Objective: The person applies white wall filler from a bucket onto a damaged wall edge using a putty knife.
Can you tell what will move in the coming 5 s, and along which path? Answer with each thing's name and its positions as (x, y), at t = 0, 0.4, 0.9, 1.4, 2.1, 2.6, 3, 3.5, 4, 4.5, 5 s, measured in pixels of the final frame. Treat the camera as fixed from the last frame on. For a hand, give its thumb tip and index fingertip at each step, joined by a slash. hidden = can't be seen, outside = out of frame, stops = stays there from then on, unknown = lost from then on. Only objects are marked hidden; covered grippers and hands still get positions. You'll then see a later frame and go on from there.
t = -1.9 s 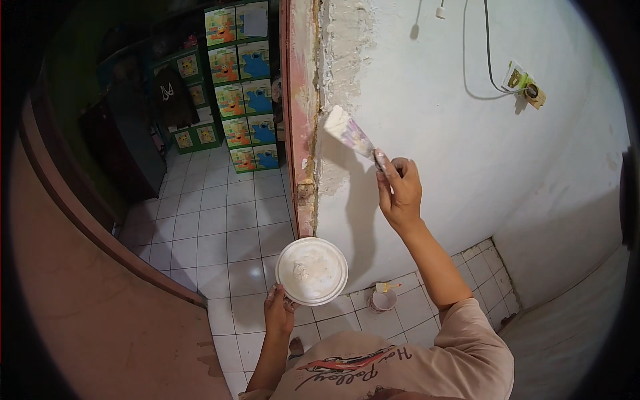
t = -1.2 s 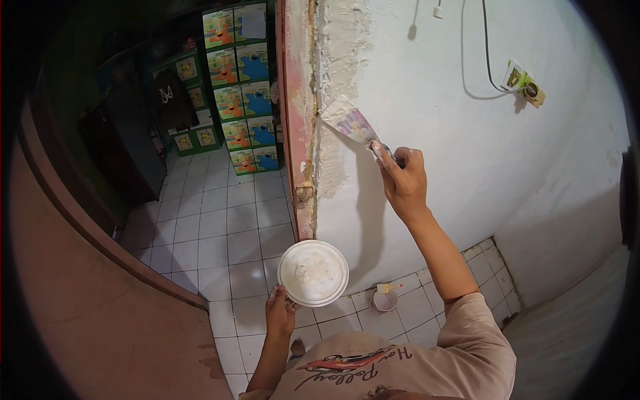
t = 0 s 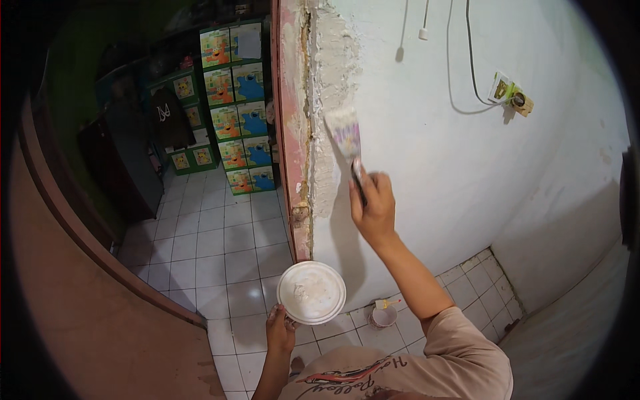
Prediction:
metal putty knife with dark handle: (350, 150) (359, 90) (345, 152) (337, 207) (340, 220) (336, 200) (341, 225) (347, 251) (360, 218) (345, 196) (339, 189)
round white bucket lid with filler: (311, 293) (310, 290) (311, 293) (311, 296) (301, 301) (298, 298) stops
left hand: (280, 305)/(284, 303) (280, 304)/(285, 301) (280, 306)/(285, 302) (280, 310)/(283, 307) (272, 315)/(276, 314) (269, 314)/(273, 311) (268, 314)/(273, 310) (268, 311)/(272, 310) (271, 305)/(277, 302) (266, 302)/(273, 300) (270, 299)/(276, 297)
right hand: (355, 185)/(359, 165) (362, 133)/(369, 108) (346, 187)/(351, 163) (339, 234)/(341, 217) (343, 246)/(346, 232) (336, 229)/(339, 213) (341, 248)/(343, 235) (348, 275)/(351, 259) (356, 250)/(356, 231) (343, 219)/(345, 207) (334, 215)/(338, 202)

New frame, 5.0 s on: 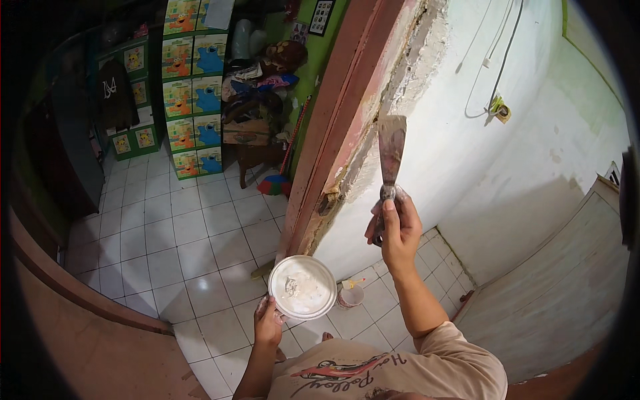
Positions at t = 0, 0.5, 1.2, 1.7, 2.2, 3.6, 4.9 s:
metal putty knife with dark handle: (389, 176) (389, 173) (414, 162) (414, 133) (418, 134) (418, 133) (402, 160)
round white bucket lid with filler: (302, 287) (300, 289) (301, 289) (305, 288) (304, 286) (301, 289) (270, 277)
left hand: (272, 297)/(277, 294) (271, 299)/(275, 294) (270, 301)/(274, 295) (276, 301)/(280, 296) (275, 300)/(280, 296) (271, 304)/(277, 303) (237, 292)/(241, 290)
right hand: (388, 202)/(383, 189) (393, 198)/(387, 185) (429, 185)/(432, 168) (443, 157)/(431, 141) (452, 161)/(437, 140) (447, 149)/(446, 154) (405, 199)/(403, 184)

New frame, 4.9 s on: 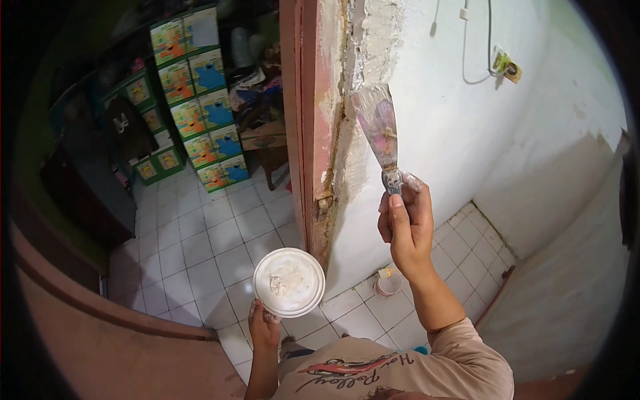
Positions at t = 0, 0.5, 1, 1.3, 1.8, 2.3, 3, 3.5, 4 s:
metal putty knife with dark handle: (386, 152) (373, 169) (367, 191) (375, 172) (375, 175) (375, 192) (374, 180) (372, 187) (369, 204)
round white bucket lid with filler: (289, 282) (277, 271) (280, 272) (284, 275) stops
left hand: (258, 300)/(262, 298) (243, 276)/(250, 272) (246, 273)/(253, 271) (249, 275)/(255, 273) (250, 275)/(258, 272) stops
right hand: (395, 197)/(394, 179) (369, 208)/(376, 193) (353, 225)/(363, 211) (360, 210)/(372, 197) (360, 213)/(372, 200) (360, 225)/(372, 212) (361, 214)/(369, 204) (360, 218)/(370, 208) (358, 232)/(368, 221)

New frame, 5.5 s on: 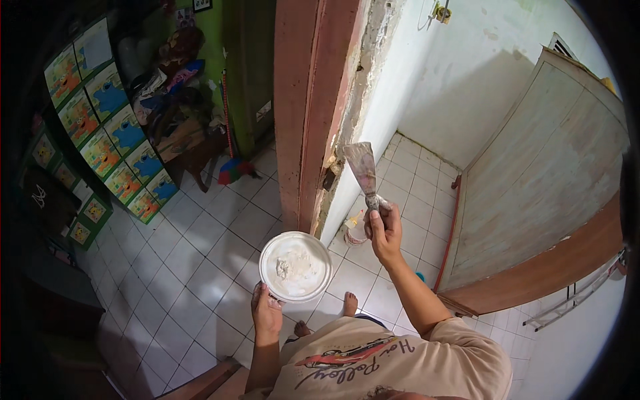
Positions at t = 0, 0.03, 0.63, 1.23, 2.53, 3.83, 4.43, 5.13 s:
metal putty knife with dark handle: (367, 186) (366, 186) (369, 190) (389, 159) (420, 108) (397, 121) (414, 110) (417, 96)
right hand: (371, 215)/(371, 204) (371, 213)/(371, 203) (381, 212)/(377, 210) (409, 184)/(405, 177) (440, 144)/(441, 133) (406, 156)/(409, 145) (433, 138)/(439, 128) (443, 126)/(446, 112)

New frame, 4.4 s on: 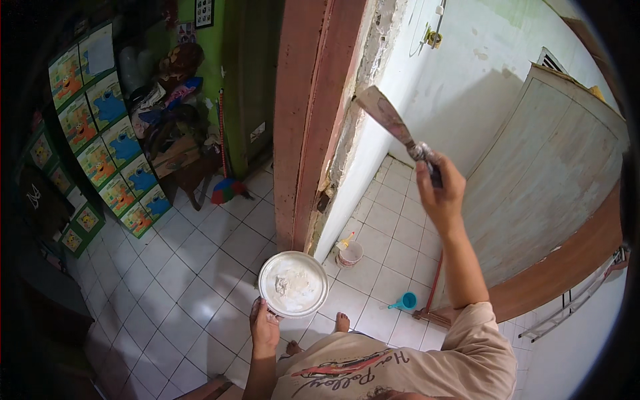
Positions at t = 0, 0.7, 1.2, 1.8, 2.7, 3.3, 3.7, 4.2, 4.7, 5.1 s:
metal putty knife with dark handle: (402, 134) (405, 121) (400, 135) (415, 105) (422, 105) (421, 91) (424, 51) (442, 31) (407, 84) (419, 68)
right hand: (420, 161)/(426, 151) (429, 149)/(432, 136) (429, 156)/(431, 145) (441, 126)/(443, 114) (439, 134)/(435, 125) (438, 119)/(431, 113) (444, 85)/(438, 79) (459, 67)/(450, 63) (421, 116)/(418, 109) (436, 104)/(425, 101)

